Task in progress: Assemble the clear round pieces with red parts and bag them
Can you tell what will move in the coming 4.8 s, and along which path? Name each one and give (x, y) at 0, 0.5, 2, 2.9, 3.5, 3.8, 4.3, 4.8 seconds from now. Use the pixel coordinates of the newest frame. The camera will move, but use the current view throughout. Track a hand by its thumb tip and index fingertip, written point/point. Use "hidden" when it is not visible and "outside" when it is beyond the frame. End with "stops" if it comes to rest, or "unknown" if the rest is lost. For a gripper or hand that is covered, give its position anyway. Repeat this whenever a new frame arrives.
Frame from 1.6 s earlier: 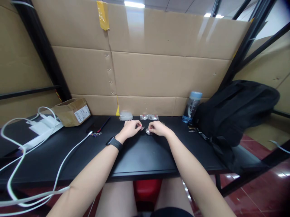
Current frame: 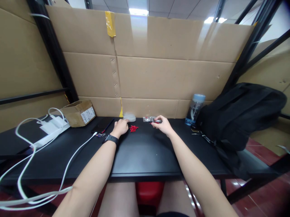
clear round piece with red part: (157, 121) (158, 121) (161, 120) (158, 122) (156, 127) (158, 129) (159, 128) (157, 129)
clear round piece with red part: (157, 122) (159, 122) (161, 121) (159, 122) (157, 127) (158, 129) (160, 128) (157, 129)
left hand: (127, 125)/(131, 123) (127, 122)/(130, 119) (146, 133)/(153, 136) (149, 138)/(153, 136) (149, 141)/(153, 135) stops
right hand: (152, 124)/(156, 121) (153, 124)/(156, 122) (157, 123)/(159, 121) (154, 125)/(155, 122) (154, 134)/(153, 130) (156, 136)/(156, 131) stops

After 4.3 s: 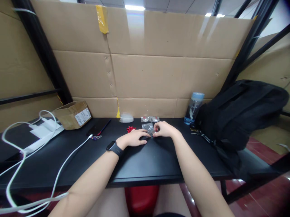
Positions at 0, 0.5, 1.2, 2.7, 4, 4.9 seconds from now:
left hand: (146, 142)/(151, 137) (146, 142)/(151, 136) (146, 143)/(151, 138) (142, 133)/(142, 133) (144, 131)/(143, 130) (133, 128)/(133, 130)
right hand: (154, 137)/(155, 133) (152, 137)/(154, 134) (153, 135)/(151, 133) (152, 131)/(153, 132) (151, 136)/(148, 133) (162, 129)/(159, 125)

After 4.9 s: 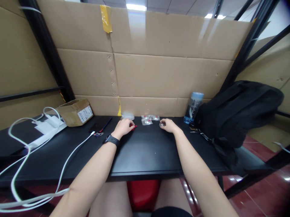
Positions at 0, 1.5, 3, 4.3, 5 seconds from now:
clear round piece: (162, 124) (148, 120) (145, 125) (150, 132) (150, 132)
clear round piece: hidden hidden hidden (162, 125) (157, 120)
small red part: (135, 127) (143, 120) (146, 125) (151, 129) (151, 129)
small red part: hidden hidden hidden (131, 128) (137, 127)
left hand: (134, 126)/(134, 127) (144, 121)/(145, 121) (146, 128)/(148, 124) (130, 131)/(131, 129) (136, 128)/(136, 129)
right hand: (162, 127)/(159, 123) (145, 124)/(145, 117) (148, 125)/(148, 125) (161, 127)/(161, 123) (155, 124)/(155, 119)

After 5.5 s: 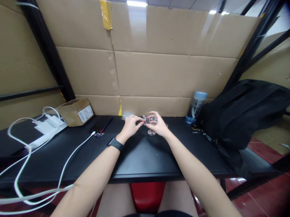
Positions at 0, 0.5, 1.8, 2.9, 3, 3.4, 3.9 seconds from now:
clear round piece: (151, 133) (151, 133) (151, 133) (149, 124) (148, 125) (149, 125) (162, 119)
clear round piece: (151, 120) (148, 122) (147, 124) (146, 124) (147, 124) (147, 124) (162, 118)
left hand: (144, 122)/(144, 123) (144, 121)/(144, 121) (148, 127)/(147, 125) (145, 125)/(144, 125) (145, 124)/(145, 124) (147, 124)/(146, 125) (151, 132)/(151, 126)
right hand: (147, 125)/(150, 114) (145, 126)/(146, 119) (149, 122)/(149, 125) (149, 124)/(150, 125) (148, 124)/(149, 124) (148, 123)/(146, 120) (158, 120)/(158, 117)

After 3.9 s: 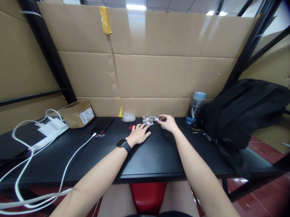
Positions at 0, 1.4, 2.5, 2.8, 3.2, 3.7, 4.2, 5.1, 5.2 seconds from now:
clear round piece: (162, 119) (159, 122) (166, 121) (167, 121) (166, 120) (166, 120) (165, 120) (159, 125) (159, 126)
clear round piece: (161, 119) (159, 121) (166, 120) (166, 120) (165, 120) (165, 120) (164, 119) (159, 124) (159, 126)
small clear plastic bag: hidden hidden hidden hidden hidden hidden (136, 118) (151, 128) (151, 129)
left hand: (151, 132)/(151, 126) (133, 129)/(133, 129) (134, 127)/(134, 128) (128, 123)/(128, 123) (128, 123)/(129, 124) (127, 123)/(129, 123) (132, 120)/(134, 118) (147, 132)/(150, 130) (148, 136)/(151, 134)
right hand: (158, 121)/(158, 118) (157, 126)/(155, 121) (163, 125)/(164, 120) (163, 125)/(164, 120) (163, 125)/(163, 120) (163, 125)/(163, 119) (162, 124)/(162, 118) (156, 133)/(155, 126) (156, 134)/(155, 128)

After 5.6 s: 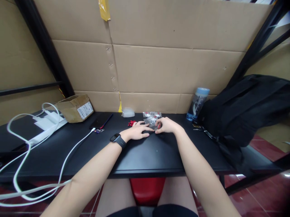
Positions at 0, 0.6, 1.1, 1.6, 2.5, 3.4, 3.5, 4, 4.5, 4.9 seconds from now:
clear round piece: (159, 125) (156, 123) (152, 122) (150, 123) hidden hidden hidden hidden hidden hidden
clear round piece: (159, 124) (156, 122) (152, 122) (150, 124) hidden hidden hidden hidden hidden hidden
left hand: (148, 135)/(153, 131) (147, 136)/(152, 132) (147, 138)/(152, 135) (142, 132)/(147, 128) (144, 125)/(142, 128) (143, 125)/(145, 120) (143, 125)/(145, 120) (146, 126)/(144, 118) (143, 123)/(144, 117) (144, 123)/(142, 117)
right hand: (156, 133)/(156, 128) (156, 129)/(151, 122) (151, 125)/(151, 120) (154, 124)/(154, 126) (155, 124)/(156, 126) (154, 128)/(152, 121) (153, 127)/(152, 121) (152, 126)/(152, 118) unknown

